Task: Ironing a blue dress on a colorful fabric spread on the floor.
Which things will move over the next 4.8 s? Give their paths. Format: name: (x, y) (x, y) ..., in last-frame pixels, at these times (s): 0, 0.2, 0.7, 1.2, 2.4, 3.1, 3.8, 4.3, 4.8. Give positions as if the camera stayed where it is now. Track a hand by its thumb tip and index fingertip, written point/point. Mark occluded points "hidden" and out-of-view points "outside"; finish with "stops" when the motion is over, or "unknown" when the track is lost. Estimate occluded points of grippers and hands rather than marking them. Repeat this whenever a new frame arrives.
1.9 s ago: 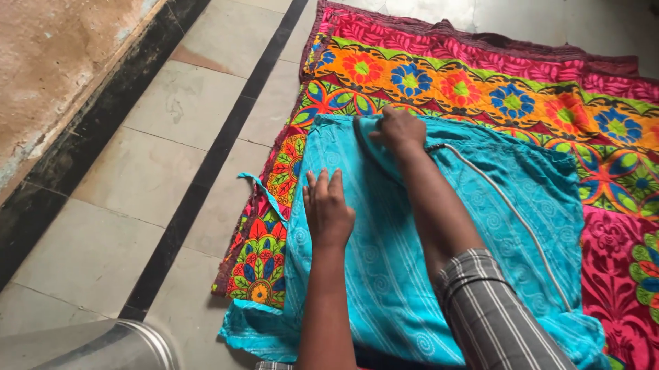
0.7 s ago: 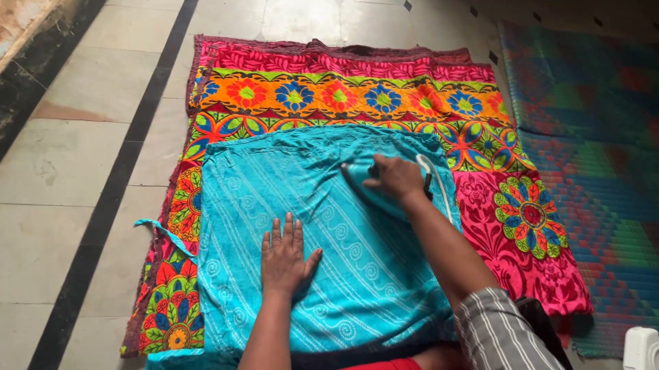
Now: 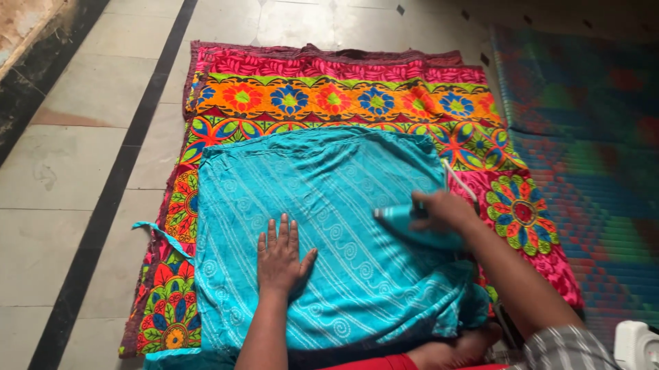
teal electric iron: (419, 225) (421, 268) (424, 196) (439, 161) (388, 178) (358, 236) (335, 230) (344, 176) (312, 254)
left hand: (316, 249)/(292, 221) (317, 248)/(292, 221) (335, 260)/(318, 227) (336, 263)/(317, 226) (317, 261)/(295, 229) (300, 258)/(283, 235) (294, 257)/(278, 233) (306, 251)/(283, 224) (257, 224)/(250, 200)
right hand: (412, 228)/(417, 206) (422, 277)/(418, 246) (410, 196)/(427, 178) (422, 149)/(445, 132) (370, 176)/(385, 157) (345, 240)/(349, 212) (323, 235)/(334, 212) (327, 170)/(344, 154) (303, 263)/(305, 234)

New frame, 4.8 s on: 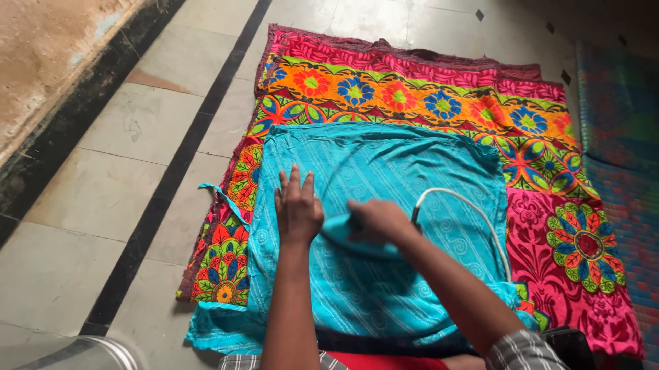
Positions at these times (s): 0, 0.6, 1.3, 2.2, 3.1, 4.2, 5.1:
teal electric iron: (360, 233) (346, 192) (338, 205) (333, 165) (513, 204) (323, 249) (461, 227)
left hand: (313, 196)/(310, 172) (301, 194)/(305, 172) (294, 187)/(298, 163) (303, 193)/(299, 167) (348, 219)/(323, 194) (294, 171)/(275, 152) (368, 240)/(354, 210)
right hand: (351, 241)/(356, 214) (326, 189)/(336, 167) (310, 200)/(316, 182) (314, 156)/(327, 140) (496, 187)/(530, 176) (305, 255)/(310, 228) (454, 214)/(485, 206)

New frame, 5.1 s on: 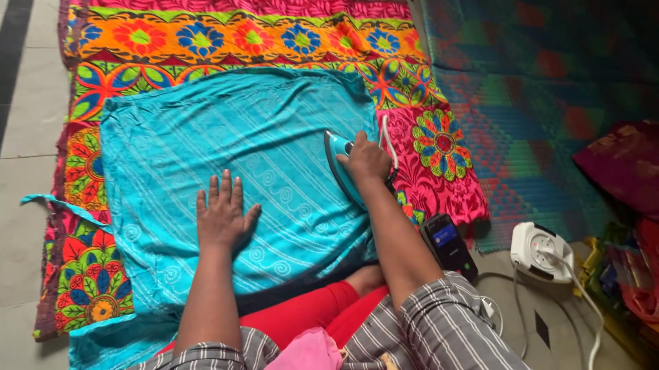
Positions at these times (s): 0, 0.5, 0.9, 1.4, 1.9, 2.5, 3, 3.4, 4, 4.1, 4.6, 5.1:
teal electric iron: (351, 166) (349, 164) (371, 155) (410, 150) (410, 143) (410, 143) (410, 143) (410, 143) (412, 141) (413, 144) (418, 135) (294, 195)
left hand: (259, 205)/(236, 178) (259, 205)/(236, 177) (258, 208)/(235, 179) (252, 209)/(229, 181) (244, 207)/(227, 185) (242, 213)/(225, 189) (240, 213)/(223, 190) (240, 212)/(220, 187) (233, 202)/(202, 181) stops
right hand: (337, 157)/(362, 142) (338, 156)/(363, 140) (356, 141)/(381, 126) (397, 131)/(429, 110) (465, 257)/(477, 248) (441, 257)/(462, 232) (446, 252)/(465, 234) (447, 256)/(471, 234) (419, 129)/(434, 119) (419, 133)/(436, 124) (417, 114)/(435, 117) (283, 203)/(303, 186)

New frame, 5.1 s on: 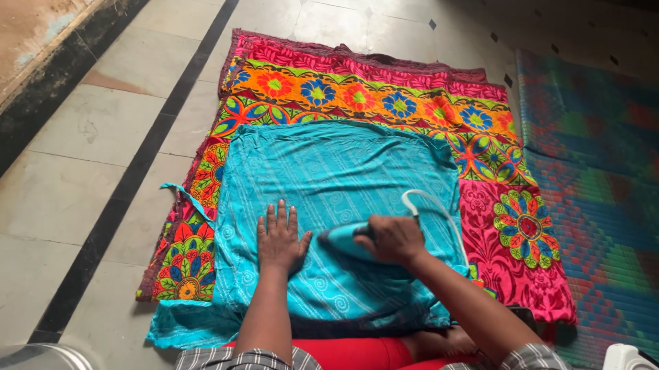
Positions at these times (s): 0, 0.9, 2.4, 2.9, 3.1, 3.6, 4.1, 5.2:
teal electric iron: (362, 243) (438, 193) (330, 243) (325, 183) (321, 162) (291, 247) (288, 188) (458, 202)
left hand: (311, 233)/(292, 208) (330, 233)/(315, 202) (288, 195)/(282, 178) (294, 188)/(300, 166) (292, 186)/(295, 163) (251, 175)/(253, 145) (252, 177)/(252, 154) (318, 221)/(299, 196)
right hand: (356, 245)/(377, 234) (430, 172)/(451, 176) (317, 242)/(338, 227) (300, 168)/(322, 166) (299, 145)/(324, 146) (261, 237)/(275, 235) (262, 167)/(274, 170) (449, 177)/(481, 185)

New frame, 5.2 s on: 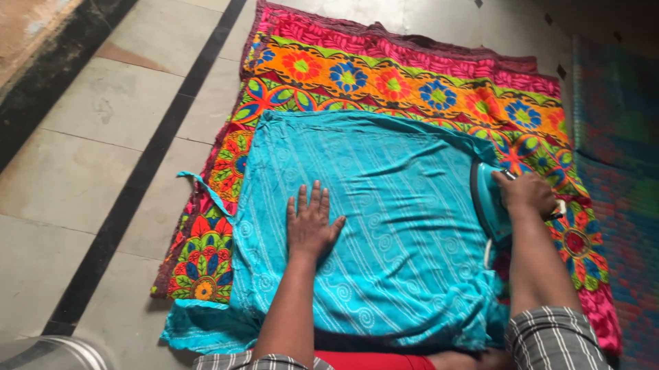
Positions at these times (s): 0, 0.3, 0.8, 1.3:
teal electric iron: (495, 201) (525, 233) (559, 253) (542, 219)
right hand: (489, 173)/(525, 184) (522, 208)/(555, 222) (562, 222)/(591, 240) (544, 246)/(543, 239)

